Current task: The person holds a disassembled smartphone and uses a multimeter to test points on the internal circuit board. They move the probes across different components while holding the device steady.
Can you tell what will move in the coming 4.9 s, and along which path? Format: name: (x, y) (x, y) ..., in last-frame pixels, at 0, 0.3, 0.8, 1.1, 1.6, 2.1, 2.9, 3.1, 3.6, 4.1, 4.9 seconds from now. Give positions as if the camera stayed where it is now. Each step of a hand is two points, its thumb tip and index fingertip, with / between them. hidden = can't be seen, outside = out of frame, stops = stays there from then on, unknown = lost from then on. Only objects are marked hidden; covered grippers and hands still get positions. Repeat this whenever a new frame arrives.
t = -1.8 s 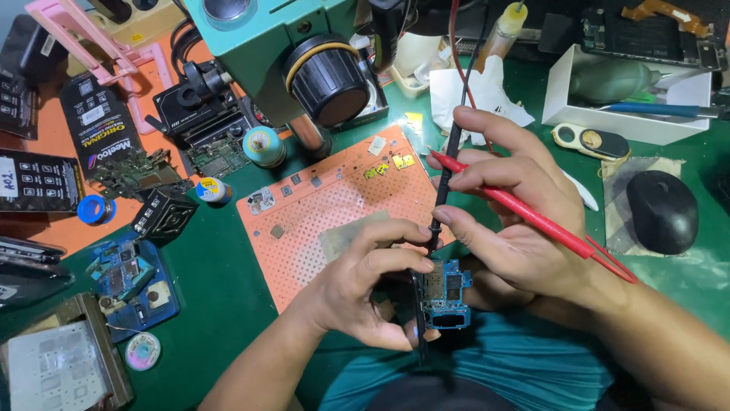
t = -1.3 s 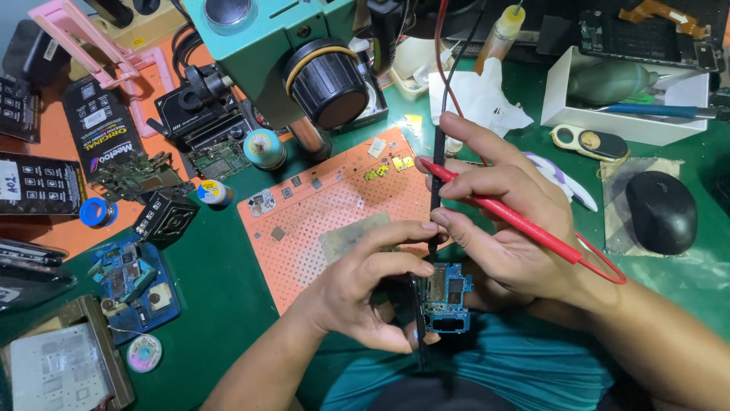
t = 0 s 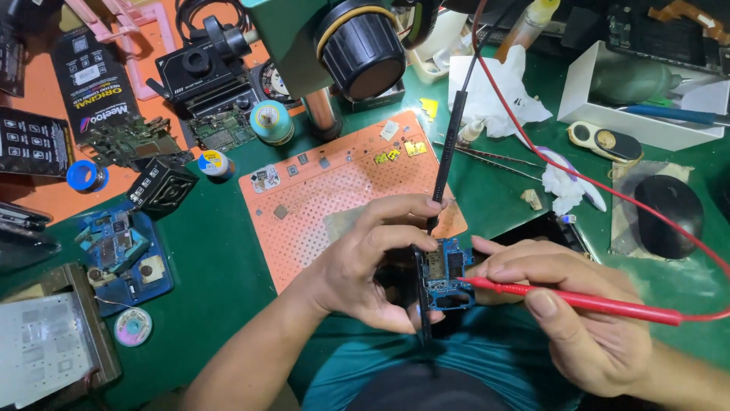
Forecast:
disassembled smartphone with blue circuit board: (435, 283) (434, 285) (433, 286) (433, 287) (433, 287) (430, 284) (431, 285) (432, 285) (432, 292) (435, 297) (435, 301)
red multimeter probe: (570, 299) (552, 309) (537, 302) (537, 299) (538, 306) (523, 359) (506, 360) (505, 360) (461, 316) (458, 306) (459, 315)
black multimeter probe: (448, 158) (446, 157) (449, 157) (447, 158) (447, 158) (447, 155) (448, 157) (448, 156) (445, 167) (448, 168) (447, 172)
left hand: (441, 320)/(429, 242) (440, 317)/(430, 242) (440, 313)/(428, 242) (440, 318)/(428, 244) (441, 317)/(429, 244) (439, 315)/(426, 241) (440, 315)/(428, 244) (442, 317)/(429, 242) (433, 331)/(431, 249) (436, 337)/(432, 256) (439, 339)/(432, 260)
right hand: (541, 296)/(494, 276) (518, 306)/(481, 282) (503, 302)/(478, 282) (500, 295)/(480, 280) (500, 301)/(481, 289) (490, 347)/(476, 320) (476, 348)/(468, 323) (474, 351)/(468, 324) (468, 347)/(469, 318) (469, 334)/(467, 311) (466, 344)/(466, 323)

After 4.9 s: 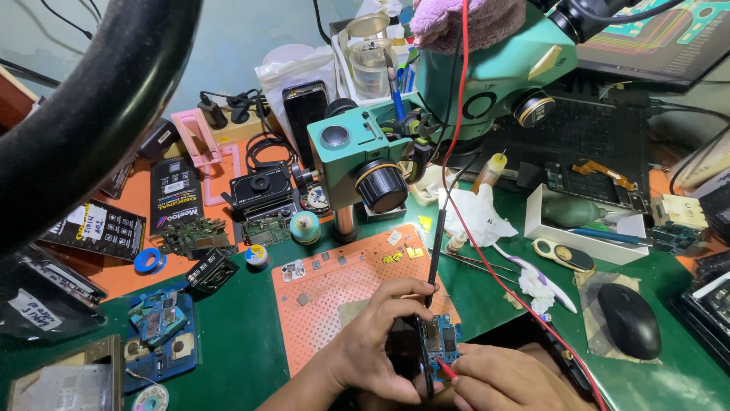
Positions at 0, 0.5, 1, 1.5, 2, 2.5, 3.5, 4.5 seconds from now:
red multimeter probe: (452, 373) (450, 373) (508, 391) (505, 386) stops
left hand: (436, 385)/(427, 315) (431, 386)/(426, 312) (428, 374)/(425, 311) (427, 368)/(424, 310) (427, 366)/(424, 309) (424, 391)/(428, 311) (424, 387)/(424, 309) (422, 377)/(425, 308)
right hand: (459, 400)/(458, 380) (456, 398)/(461, 377) (478, 383)/(466, 370) (475, 378)/(465, 368) (472, 377)/(460, 362) (469, 368)/(461, 371) (477, 378)/(461, 363) (475, 378)/(464, 365)

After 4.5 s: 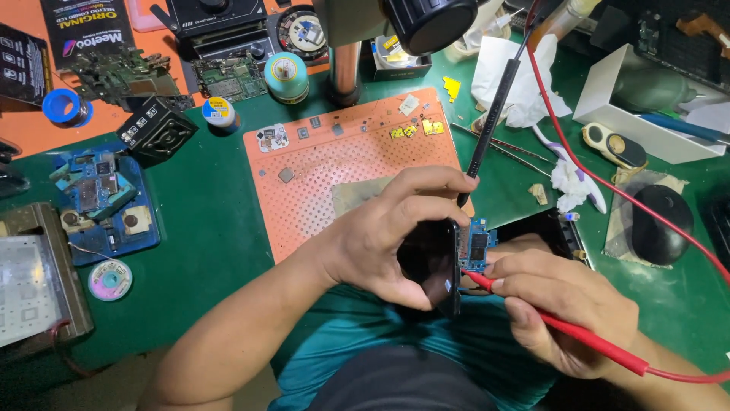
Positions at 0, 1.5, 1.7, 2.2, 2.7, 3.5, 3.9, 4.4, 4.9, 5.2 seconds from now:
disassembled smartphone with blue circuit board: (457, 263) (464, 274) (465, 276) (461, 278) (458, 267) (458, 265) (457, 266) (457, 266) (459, 265) (462, 270)
red multimeter probe: (555, 322) (539, 320) (539, 321) (550, 330) (560, 326) (558, 322) (552, 318) (551, 318) stops
left hand: (445, 298)/(464, 216) (449, 323)/(469, 227) (450, 319)/(470, 231) (437, 324)/(464, 224) (448, 298)/(460, 220) (453, 286)/(462, 219) (449, 285)/(462, 223) (446, 284)/(462, 221) (453, 282)/(465, 219) (451, 310)/(467, 224)
right hand: (517, 308)/(500, 289) (501, 290)/(489, 290) (501, 294)/(490, 292) (516, 316)/(482, 298) (522, 312)/(504, 294) (517, 310)/(501, 290) (514, 304)/(496, 282) (512, 303)/(494, 280) stops

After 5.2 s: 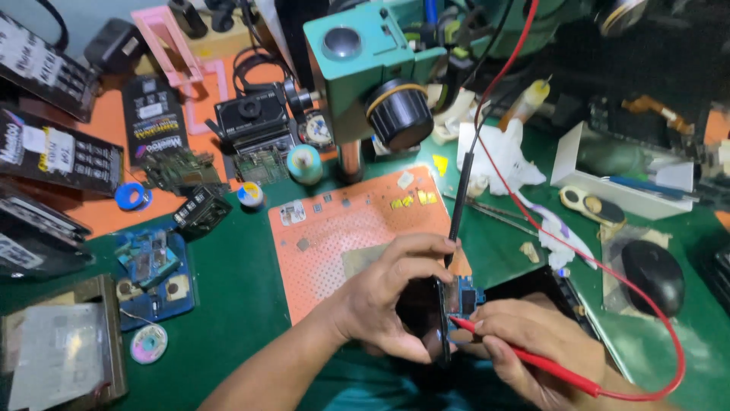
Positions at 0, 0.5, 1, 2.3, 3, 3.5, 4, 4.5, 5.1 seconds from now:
right hand: (493, 345)/(476, 327) (489, 335)/(479, 334) (491, 335)/(482, 339) (496, 346)/(484, 330) (494, 345)/(480, 330) (493, 337)/(483, 336) stops

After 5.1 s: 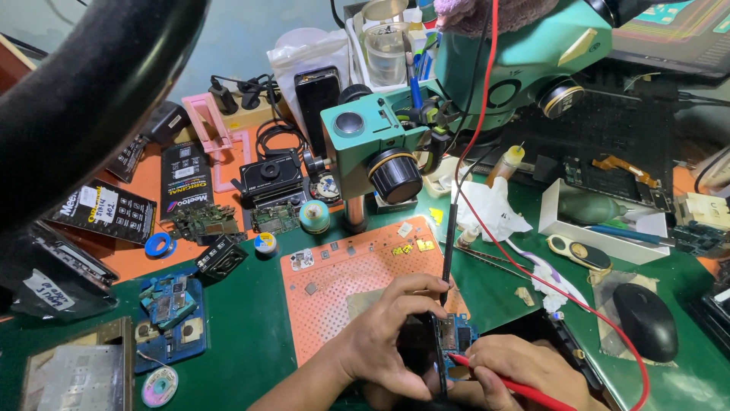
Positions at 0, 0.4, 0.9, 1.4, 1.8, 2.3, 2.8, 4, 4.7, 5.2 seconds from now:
left hand: (441, 388)/(441, 311) (443, 389)/(441, 313) (443, 372)/(440, 308) (439, 371)/(437, 306) (440, 367)/(436, 305) (438, 360)/(438, 306) (438, 362)/(438, 307) (441, 388)/(442, 311) (434, 379)/(439, 308) (439, 368)/(439, 309)
right hand: (482, 366)/(474, 368) (482, 367)/(473, 367) (498, 366)/(484, 358) (496, 364)/(483, 357) (497, 365)/(484, 355) (493, 368)/(480, 357) (489, 368)/(475, 356) (484, 358)/(476, 376) (493, 368)/(481, 357) (491, 365)/(483, 357)

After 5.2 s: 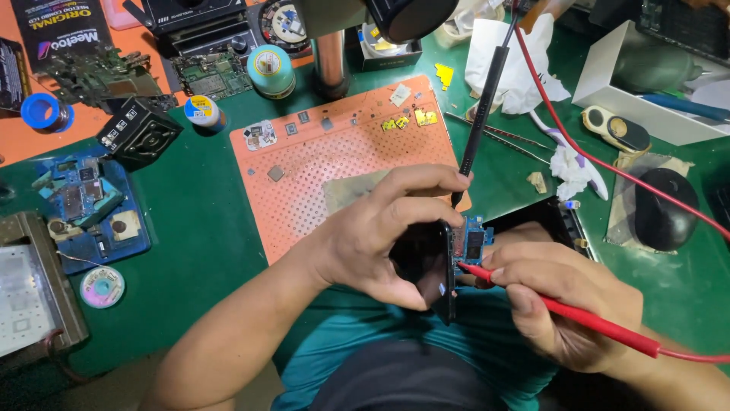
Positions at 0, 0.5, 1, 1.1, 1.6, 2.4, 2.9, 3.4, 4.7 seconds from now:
disassembled smartphone with blue circuit board: (455, 264) (454, 262) (461, 269) (460, 270) (453, 261) (460, 252) stops
red multimeter probe: (557, 307) (558, 305) (556, 308) (554, 309) (581, 309) (518, 207) (516, 209) (511, 210) (506, 211)
left hand: (443, 287)/(455, 219) (443, 284)/(456, 217) (447, 310)/(465, 220) (446, 312)/(466, 222) (445, 294)/(457, 216) (457, 289)/(454, 209) (458, 288)/(455, 207) (459, 292)/(455, 209) (460, 294)/(458, 210)
right hand: (518, 291)/(503, 277) (519, 295)/(500, 274) (522, 281)/(492, 293) (519, 281)/(495, 296) (545, 299)/(512, 273) (499, 213)/(494, 205) (497, 213)/(490, 209) (493, 213)/(486, 210) (485, 211)/(488, 216)

